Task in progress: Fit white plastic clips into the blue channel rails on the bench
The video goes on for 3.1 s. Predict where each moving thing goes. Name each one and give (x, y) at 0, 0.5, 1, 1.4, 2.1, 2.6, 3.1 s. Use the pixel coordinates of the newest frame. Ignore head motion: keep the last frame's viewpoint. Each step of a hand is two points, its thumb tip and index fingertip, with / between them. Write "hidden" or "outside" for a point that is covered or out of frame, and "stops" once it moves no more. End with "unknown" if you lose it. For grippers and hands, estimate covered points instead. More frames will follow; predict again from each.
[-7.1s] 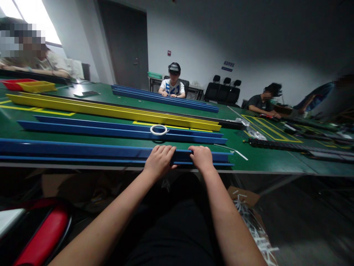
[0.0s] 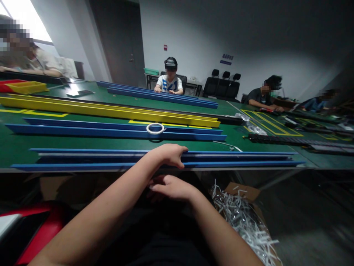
long blue channel rail: (163, 160) (164, 157) (165, 158) (161, 158) (140, 160) (133, 159) (126, 158)
left hand: (183, 168)/(188, 151) (179, 165)/(184, 152) (187, 164)/(184, 154) (203, 165)/(191, 154) (190, 168)/(184, 157) (184, 169)/(181, 155) (173, 166)/(171, 153)
right hand: (152, 188)/(147, 189) (194, 152)/(195, 152) (199, 152)/(200, 152) (230, 152)/(230, 153) (199, 154)/(201, 157) (199, 153)/(202, 156) (191, 152)/(192, 155)

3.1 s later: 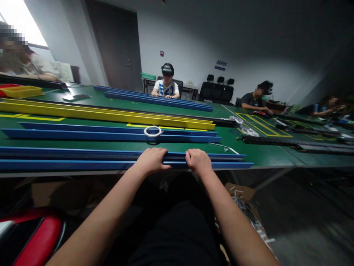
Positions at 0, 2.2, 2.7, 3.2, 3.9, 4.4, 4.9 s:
long blue channel rail: (125, 160) (113, 158) stops
thin white strip: (227, 148) (219, 145) (216, 146) (215, 148) (214, 148) (214, 141) (222, 155)
right hand: (187, 153)/(189, 156) (218, 144)/(216, 143) (216, 147)/(215, 146) (216, 149)/(217, 149) (216, 150)/(216, 151) (217, 143)/(215, 143) (223, 154)/(224, 157)

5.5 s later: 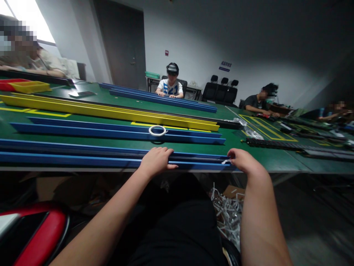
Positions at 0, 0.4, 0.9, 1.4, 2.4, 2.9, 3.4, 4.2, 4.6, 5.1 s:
long blue channel rail: (118, 156) (117, 156) (118, 156) (117, 156) (120, 156) (123, 157) (116, 153) (111, 156) (104, 157) (106, 157)
left hand: (176, 167)/(172, 153) (176, 167)/(173, 153) (176, 167)/(172, 153) (176, 167)/(173, 153) (176, 166)/(173, 153) (176, 166)/(173, 153) (146, 160)/(144, 145) (181, 162)/(171, 152) (170, 163)/(162, 152) (165, 163)/(157, 151)
right hand: (232, 161)/(228, 158) (231, 158)/(228, 154) (235, 159)/(227, 149) (232, 156)/(226, 151) (230, 153)/(230, 156) (211, 153)/(210, 157) (186, 145)/(188, 152) (196, 148)/(198, 154) (191, 148)/(192, 156) (198, 148)/(194, 152)

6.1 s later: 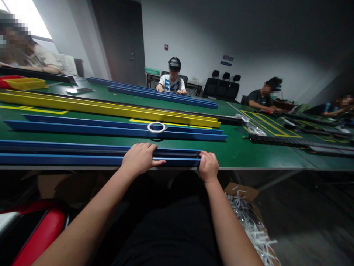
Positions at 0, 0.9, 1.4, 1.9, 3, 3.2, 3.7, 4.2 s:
long blue channel rail: (101, 155) (98, 155) (98, 155) (97, 154) (95, 155) stops

